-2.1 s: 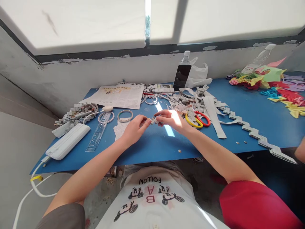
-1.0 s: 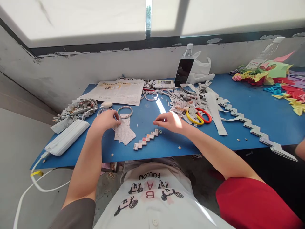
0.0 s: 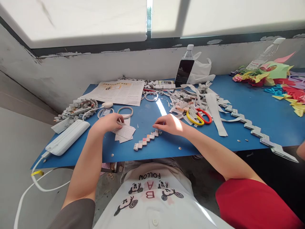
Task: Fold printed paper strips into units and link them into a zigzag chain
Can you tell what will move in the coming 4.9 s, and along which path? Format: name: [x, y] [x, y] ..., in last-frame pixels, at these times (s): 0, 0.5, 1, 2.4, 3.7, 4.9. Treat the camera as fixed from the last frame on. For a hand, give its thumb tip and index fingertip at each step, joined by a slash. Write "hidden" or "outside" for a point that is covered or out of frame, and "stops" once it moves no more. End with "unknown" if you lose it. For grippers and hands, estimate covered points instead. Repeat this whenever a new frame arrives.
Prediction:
printed paper strip: [126, 131] [124, 128] [130, 117] [151, 123] [152, 124] [154, 125]
left hand: [122, 127]/[123, 124] [122, 125]/[121, 124] [130, 114]/[125, 113] [140, 121]/[142, 125] [145, 123]/[145, 123] [150, 125]/[151, 125]
right hand: [153, 126]/[155, 129] [153, 127]/[155, 130] [152, 124]/[151, 124] [161, 121]/[157, 122] [158, 124]/[157, 121] [160, 127]/[162, 125]

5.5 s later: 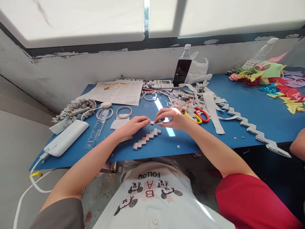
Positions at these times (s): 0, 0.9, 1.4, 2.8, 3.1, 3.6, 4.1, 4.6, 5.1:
printed paper strip: [153, 122] [152, 123] [152, 127] [153, 121] [152, 120] [148, 123] [148, 124] [149, 123] [148, 117]
left hand: [151, 120]/[150, 128] [152, 123]/[151, 128] [153, 127]/[152, 131] [152, 121]/[151, 126] [152, 121]/[151, 125] [152, 120]/[151, 125] [152, 123]/[151, 129] [152, 123]/[149, 129] [146, 113]/[153, 120]
right hand: [157, 125]/[155, 126] [152, 126]/[154, 125] [154, 130]/[154, 130] [152, 127]/[150, 120] [154, 124]/[150, 118] [153, 117]/[148, 115] [150, 120]/[153, 123] [151, 120]/[156, 124] [154, 118]/[155, 119]

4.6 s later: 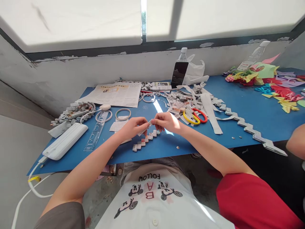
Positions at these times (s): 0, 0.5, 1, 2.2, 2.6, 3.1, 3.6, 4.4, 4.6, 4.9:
printed paper strip: [148, 125] [146, 118] [144, 115] [151, 129] [150, 124] [151, 124] [151, 123] [151, 119] [151, 119] [151, 121]
left hand: [151, 125]/[148, 130] [144, 115]/[151, 122] [147, 119]/[145, 126] [152, 128]/[149, 133] [151, 126]/[149, 128] [151, 125]/[150, 127] [151, 126]/[150, 127] [151, 123]/[148, 125] stops
right hand: [149, 122]/[155, 125] [152, 119]/[153, 121] [154, 119]/[152, 117] [153, 132]/[155, 135] [151, 125]/[150, 122] [152, 130]/[149, 123] [152, 126]/[150, 122] [153, 116]/[152, 116] [154, 115]/[152, 115] [154, 122]/[152, 120]

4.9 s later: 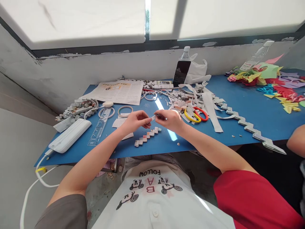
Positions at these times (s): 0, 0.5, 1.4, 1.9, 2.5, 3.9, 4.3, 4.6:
left hand: [154, 120]/[150, 122] [155, 124]/[151, 124] [153, 124]/[152, 126] [153, 124]/[152, 127] [153, 122]/[150, 124] [155, 120]/[155, 120] stops
right hand: [156, 118]/[153, 117] [157, 123]/[156, 123] [151, 124]/[155, 123] [152, 126]/[156, 123] [152, 122]/[158, 122] [153, 119]/[151, 120] [153, 121]/[150, 123] [153, 121]/[152, 123]

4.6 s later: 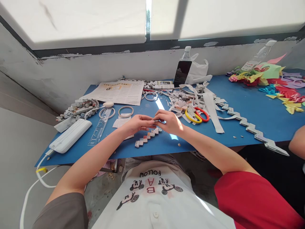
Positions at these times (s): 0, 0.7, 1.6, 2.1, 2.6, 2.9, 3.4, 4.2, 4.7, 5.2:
short zigzag paper chain: [148, 137] [148, 137] [148, 137] [148, 137] [148, 137] [148, 137] [148, 137] [148, 136] [145, 128] [146, 125]
printed paper strip: [155, 121] [152, 120] [151, 121] [153, 120] [152, 120] [152, 122] [154, 122] [160, 110] [157, 110] [154, 112]
left hand: [157, 123]/[157, 122] [156, 121]/[153, 126] [153, 119]/[145, 129] [154, 120]/[149, 129] [155, 122]/[149, 131] [155, 121]/[149, 131] [154, 123]/[150, 132] [161, 132]/[158, 127] [156, 116]/[153, 115] [156, 111]/[155, 111]
right hand: [154, 121]/[152, 123] [152, 121]/[152, 122] [153, 126]/[151, 122] [153, 125]/[153, 122] [153, 126]/[151, 123] [153, 126]/[152, 123] [154, 125]/[156, 125] [161, 113]/[162, 115] [160, 109]/[160, 107] [155, 113]/[158, 115]

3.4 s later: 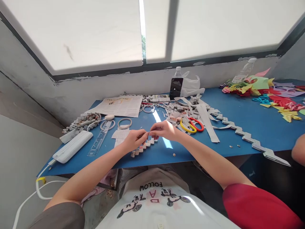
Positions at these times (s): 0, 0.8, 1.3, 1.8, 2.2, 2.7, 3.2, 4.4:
short zigzag paper chain: [144, 147] [145, 146] [141, 138] [142, 135] [142, 136] [140, 139] [141, 138] [140, 136]
printed paper strip: [149, 132] [154, 121] [153, 121] [150, 123] [149, 124] [148, 127] [150, 126] [158, 133]
left hand: [148, 134]/[145, 142] [156, 141]/[154, 138] [151, 127]/[149, 126] [150, 122]/[151, 122] [151, 128]/[149, 124] [150, 129]/[149, 126] [151, 130]/[149, 126] [148, 124]/[147, 124]
right hand: [148, 135]/[151, 136] [154, 124]/[156, 126] [153, 120]/[154, 118] [150, 124]/[153, 126] [148, 124]/[152, 129] [146, 126]/[150, 129] [147, 127]/[150, 131] [166, 90]/[178, 88]

